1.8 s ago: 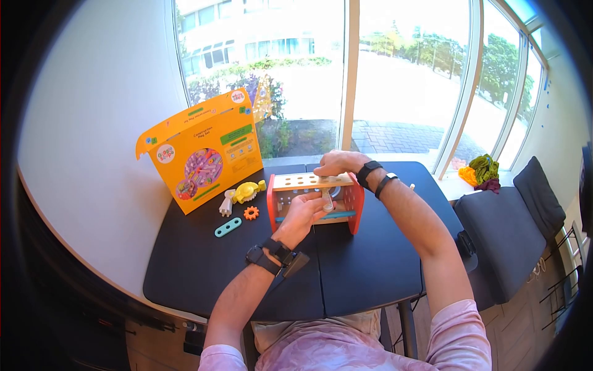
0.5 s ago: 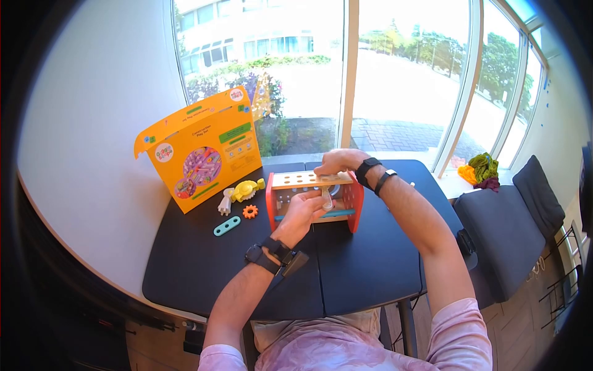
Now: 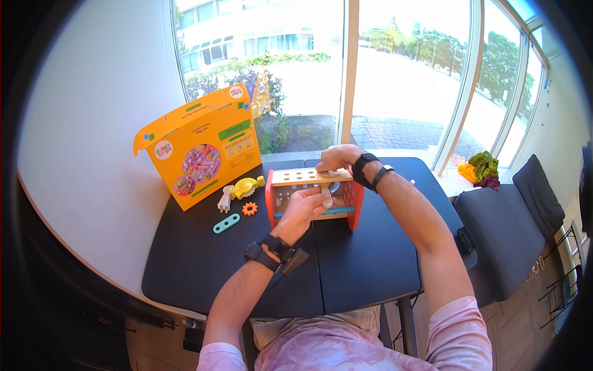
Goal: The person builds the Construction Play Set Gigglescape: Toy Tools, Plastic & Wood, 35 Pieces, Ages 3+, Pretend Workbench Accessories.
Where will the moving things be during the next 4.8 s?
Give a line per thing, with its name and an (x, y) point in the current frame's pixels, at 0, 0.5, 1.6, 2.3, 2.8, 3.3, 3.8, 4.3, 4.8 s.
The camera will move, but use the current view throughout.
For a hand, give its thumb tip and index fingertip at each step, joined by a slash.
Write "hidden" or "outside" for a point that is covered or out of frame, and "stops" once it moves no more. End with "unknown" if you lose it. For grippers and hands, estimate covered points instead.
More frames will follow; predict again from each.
gray toy wrench: (327, 196) (326, 204) (357, 218) (409, 205) (412, 209) stops
gray round-head screw: (328, 172) (323, 170) (323, 170) (323, 170) (324, 170) (328, 196) (330, 204) stops
left hand: (328, 195)/(330, 191) (327, 212)/(330, 205) (338, 240)/(343, 234) (258, 195)/(260, 194) (270, 178)/(272, 192) (274, 224)/(272, 205) (277, 227)/(274, 207) (279, 223)/(275, 205) (241, 207)/(238, 191)
right hand: (317, 168)/(331, 168) (321, 150)/(343, 157) (360, 223)/(352, 214) (408, 204)/(413, 202) (352, 174)/(348, 189) (352, 215)/(354, 202) (352, 218)/(359, 202) (353, 214)/(361, 200) (371, 214)/(371, 196)

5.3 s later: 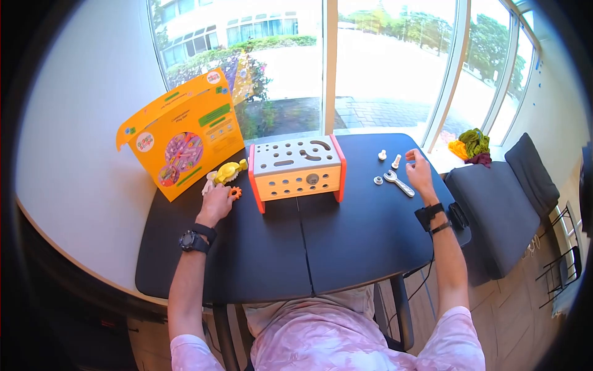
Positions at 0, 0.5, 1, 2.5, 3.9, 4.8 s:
orange gear: (235, 193) (236, 192) (238, 184) (283, 183) stops
long white bolt: (397, 161) (396, 162) (378, 147) (285, 194) stops
left hand: (232, 199)/(229, 190) (231, 196)/(227, 189) (233, 190)/(230, 181) (275, 187)/(274, 179) (265, 175)/(272, 159) (264, 179)/(271, 161)
right hand: (409, 164)/(408, 156) (396, 160)/(400, 156) (382, 147)/(376, 143) (289, 199)/(290, 192) (293, 193)/(295, 178) (345, 168)/(344, 150)

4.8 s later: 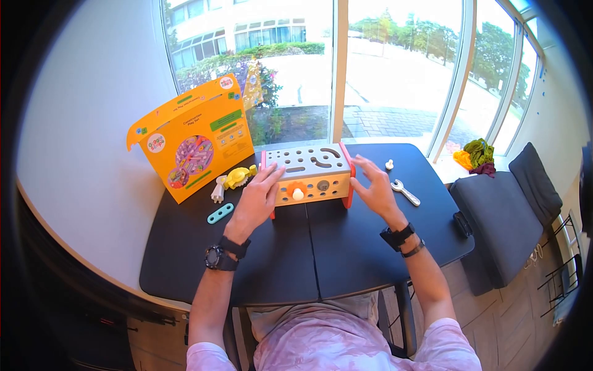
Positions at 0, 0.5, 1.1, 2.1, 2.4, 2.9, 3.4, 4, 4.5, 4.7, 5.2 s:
short white bolt: (389, 164) (389, 164) (389, 164) (389, 164) (389, 164) (389, 164) (389, 164) (389, 164) (395, 159) (386, 158) (344, 154)
yellow toy circular saw: (235, 178) (235, 178) (236, 178) (270, 139) stops
left hand: (276, 185)/(283, 168) (274, 188)/(282, 170) (225, 186)/(215, 181) (269, 151)/(271, 141) (269, 155)/(271, 146) (271, 156)/(272, 147) (252, 197)/(254, 189) (265, 206)/(266, 198) (265, 189)/(258, 164) (270, 185)/(270, 170) (277, 163)/(261, 151)

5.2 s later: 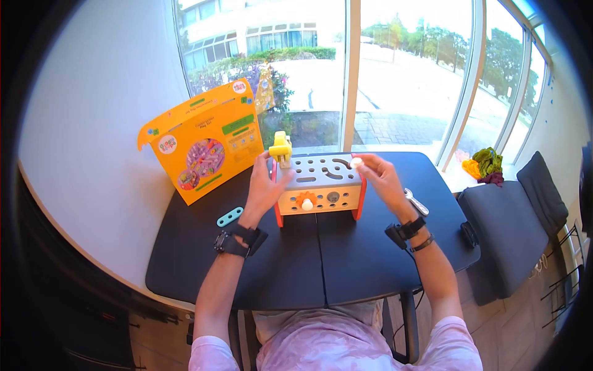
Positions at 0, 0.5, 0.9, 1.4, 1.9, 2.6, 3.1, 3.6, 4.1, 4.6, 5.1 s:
left hand: (289, 170)/(274, 157) (292, 169)/(281, 156) (292, 169)/(281, 154) (291, 169)/(281, 154) (292, 170)/(281, 154) (292, 170)/(281, 155) (293, 170)/(282, 155) (293, 169)/(283, 155) (293, 170)/(282, 155) (266, 169)/(257, 152) (227, 223)/(223, 208)
right hand: (359, 167)/(354, 158) (352, 171)/(351, 165) (349, 172)/(357, 168) (356, 168)/(354, 168) (350, 167)/(355, 170) (361, 173)/(356, 172) (356, 175)/(354, 172) (353, 176)/(358, 174) (352, 176)/(358, 174) (364, 177)/(368, 163) (362, 181)/(361, 169)

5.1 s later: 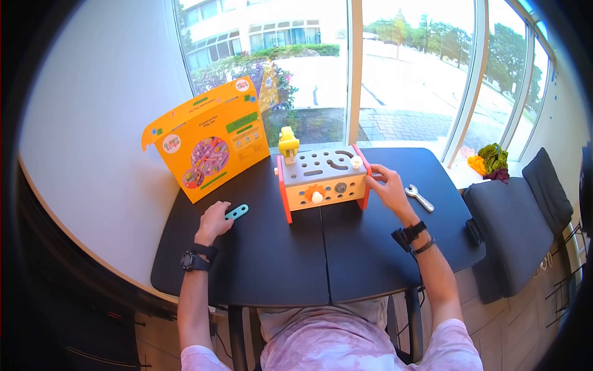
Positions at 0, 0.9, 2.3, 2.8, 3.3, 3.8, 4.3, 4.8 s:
gray round-head screw: (340, 187) (343, 165) hidden hidden hidden (344, 162) stops
orange gear: (314, 193) (329, 178) stops
long white bolt: (317, 198) (334, 180) hidden hidden (335, 177) stops
short white bolt: (356, 161) (345, 140) stops
yellow toy circular saw: (288, 143) (300, 140) stops
teal three-hole strip: (236, 213) (236, 213) (305, 170) stops
small gray nut: (400, 194) (400, 194) (400, 194) (400, 194) (399, 194) (399, 194) (345, 197) (330, 199)
left hand: (232, 220)/(228, 206) (307, 234)/(303, 209) (296, 176)/(296, 165) (291, 176)/(290, 163) (281, 177)/(277, 161) (290, 228)/(294, 214) (313, 236)/(316, 214) (310, 239)/(312, 217)
right hand: (366, 177)/(365, 165) (356, 149)/(352, 142) (323, 174)/(321, 165) (326, 172)/(324, 166) (344, 165)/(342, 158) (391, 210)/(397, 196) (344, 219)/(344, 202) (341, 212)/(336, 199)

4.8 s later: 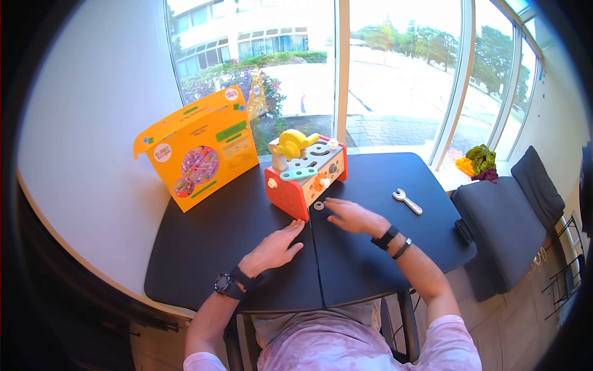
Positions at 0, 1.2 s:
gray toy wrench: (408, 201) (344, 197)
left hand: (300, 245)/(302, 223) (287, 250)/(288, 228)
right hand: (330, 218)/(325, 205) (360, 202)/(354, 200)

